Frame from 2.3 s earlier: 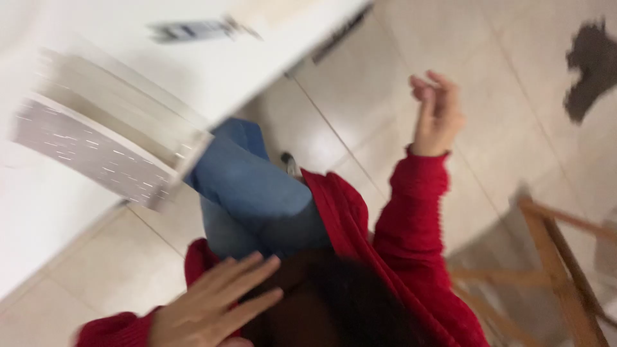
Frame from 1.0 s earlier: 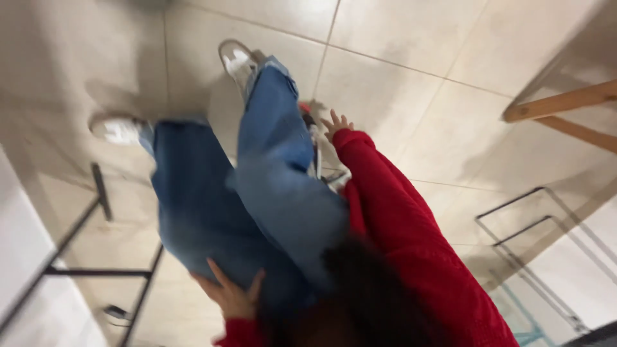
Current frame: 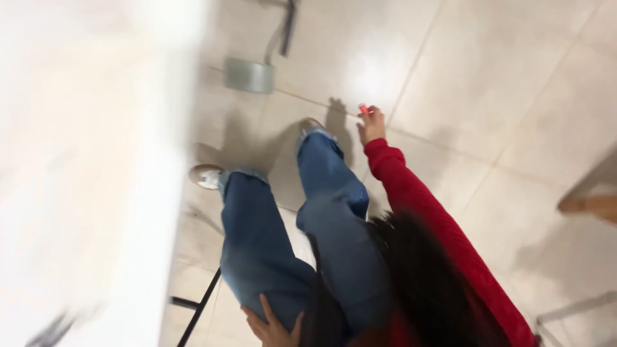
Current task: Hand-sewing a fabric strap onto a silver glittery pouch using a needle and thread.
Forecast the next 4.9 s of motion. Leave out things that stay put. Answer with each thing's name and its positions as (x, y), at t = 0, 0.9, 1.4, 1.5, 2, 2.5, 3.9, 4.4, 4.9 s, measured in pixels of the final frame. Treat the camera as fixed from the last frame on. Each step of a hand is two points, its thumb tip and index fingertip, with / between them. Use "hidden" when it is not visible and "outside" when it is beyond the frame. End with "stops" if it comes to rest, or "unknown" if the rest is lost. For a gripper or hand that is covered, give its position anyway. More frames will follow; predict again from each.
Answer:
silver glittery pouch with clear panel: outside outside outside outside outside outside (156, 274) (244, 310) (310, 288)
red thread spool: (363, 109) (207, 298) (143, 311) stops
sewing needle with red thread: hidden outside outside outside (122, 309) hidden outside stops
left hand: (307, 312)/(260, 295) (317, 254)/(284, 230) (314, 283)/(313, 262) (263, 335)/(264, 323) (105, 310)/(93, 322) outside unknown
right hand: (356, 122)/(358, 113) (264, 230)/(258, 243) (285, 255)/(269, 266) (279, 265)/(264, 276) outside outside (233, 299)/(193, 331) (253, 308)/(247, 304) (321, 257)/(318, 249)

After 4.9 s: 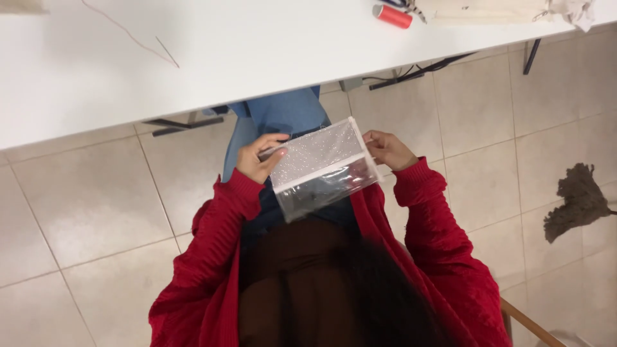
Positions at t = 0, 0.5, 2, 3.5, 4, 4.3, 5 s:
silver glittery pouch with clear panel: (323, 169) (316, 163) (301, 148) stops
cream fabric strap: (477, 14) (461, 9) (311, 139) (287, 143) (285, 144) (298, 139) (295, 140)
left hand: (285, 150)/(288, 137) (273, 154)/(277, 139) (298, 145)/(304, 124) (293, 160)/(287, 161) (292, 162)/(283, 163) (273, 161)/(257, 152) (289, 165)/(284, 166)
right hand: (357, 148)/(355, 144) (447, 4)/outside (323, 149)/(320, 161) (293, 159)/(303, 161) (295, 158)/(305, 162) (310, 151)/(322, 158) (306, 153)/(318, 156)

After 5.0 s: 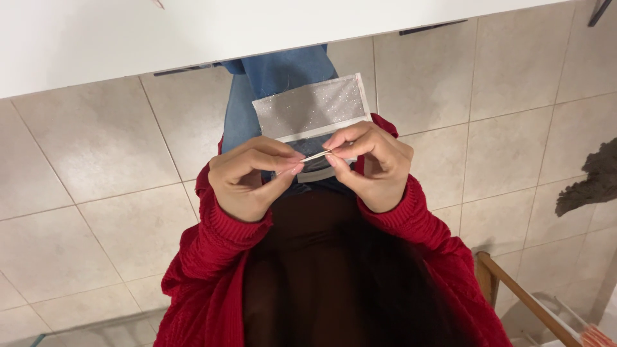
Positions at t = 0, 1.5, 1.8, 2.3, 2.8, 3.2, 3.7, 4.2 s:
cream fabric strap: (314, 156) (311, 158) (313, 152) (316, 154) (315, 155) (304, 161) (302, 152) (306, 155)
left hand: (302, 165)/(296, 167) (316, 160)/(308, 161) (293, 159)/(282, 155) (323, 153)/(318, 154) (312, 157)/(307, 157) (328, 162)/(319, 155) (306, 160)/(295, 152) (310, 159)/(303, 162)
right hand: (324, 150)/(337, 155) (335, 150)/(344, 154) (340, 148)/(348, 150) (330, 155)/(336, 155) (333, 153)/(341, 155) (330, 158)/(337, 159) (342, 151)/(349, 152) (352, 149)/(360, 151)

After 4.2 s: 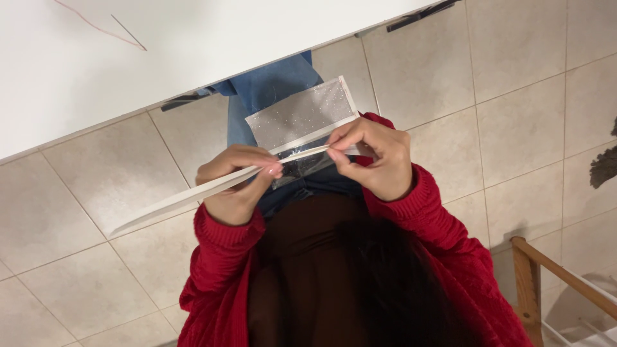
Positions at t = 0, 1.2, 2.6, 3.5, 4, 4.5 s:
silver glittery pouch with clear panel: (305, 125) hidden (312, 193) (321, 176) stops
cream fabric strap: (280, 161) (302, 197) (330, 182) (349, 177) (349, 182) (322, 134)
left hand: (284, 164)/(277, 168) (318, 200)/(321, 199) (309, 184)/(298, 144) (310, 189)/(300, 159) (301, 178)/(292, 184) (305, 168)/(284, 147)
right hand: (326, 148)/(332, 149) (307, 193)/(300, 167) (318, 173)/(311, 182) (334, 157)/(329, 160) (330, 163)/(327, 163) (336, 136)/(318, 124)

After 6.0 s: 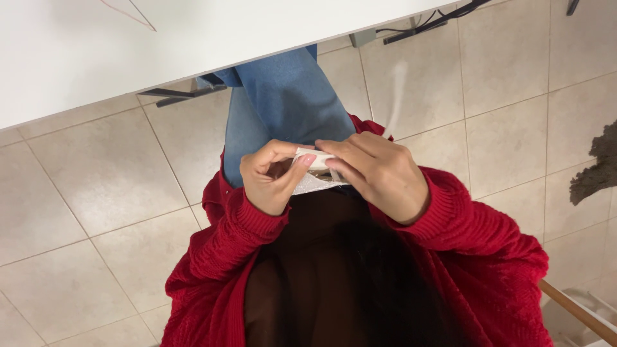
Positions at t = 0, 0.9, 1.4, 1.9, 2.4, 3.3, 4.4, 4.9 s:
silver glittery pouch with clear panel: (318, 175) (313, 175) (311, 175) (307, 176) (316, 178) (290, 180) (257, 115) (259, 115)
sewing needle with red thread: (143, 15) (143, 15) (143, 15) (143, 15) (143, 15) (168, 13) (293, 66) (317, 53)
cream fabric strap: (321, 158) (311, 157) (309, 160) (303, 160) (314, 166) (321, 168) (292, 98) (303, 90)
left hand: (313, 155)/(310, 150) (311, 153)/(305, 140) (304, 157)/(301, 152) (297, 154)/(300, 147) (306, 156)/(308, 154) (260, 135)/(261, 141) (250, 102)/(253, 99) (243, 97)/(247, 94)
right hand: (332, 162)/(321, 148) (324, 154)/(310, 146) (321, 152)/(312, 155) (317, 155)/(310, 158) (317, 158)/(316, 156) (227, 59)/(171, 9) (303, 62)/(308, 64) (332, 59)/(335, 57)

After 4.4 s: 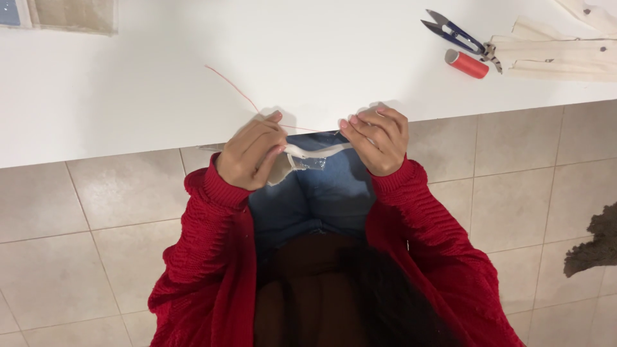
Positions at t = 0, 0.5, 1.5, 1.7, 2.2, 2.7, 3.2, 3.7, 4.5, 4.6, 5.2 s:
silver glittery pouch with clear panel: (289, 162) (291, 162) (320, 203) (325, 205) (328, 201) (328, 200) (330, 202) (328, 199) (341, 191) (345, 196) (351, 189)
sewing needle with red thread: (333, 131) (358, 128) (344, 218) (352, 219) (357, 209) (361, 213) (363, 221) (359, 225) (339, 220) (347, 232) outside
cream fabric strap: (323, 152) (334, 147) (358, 213) (360, 212) (363, 208) (364, 215) (363, 224) (359, 223) (379, 198) (374, 194) (376, 179)
left hand: (286, 150)/(288, 146) (280, 145)/(283, 141) (330, 205)/(331, 206) (333, 205)/(334, 207) (335, 199)/(337, 201) (342, 205)/(344, 209) (344, 212)/(345, 216) (346, 207)/(345, 212) (332, 195)/(334, 194) (327, 191)/(327, 190) (325, 186)/(322, 183)
right hand: (337, 121)/(342, 124) (364, 125)/(367, 124) (356, 192)/(342, 194) (365, 189)/(354, 194) (366, 181)/(358, 188) (364, 188)/(357, 195) (361, 195)/(359, 201) (361, 206)/(354, 208) (353, 236)/(341, 223) (350, 256)/(343, 244) outside

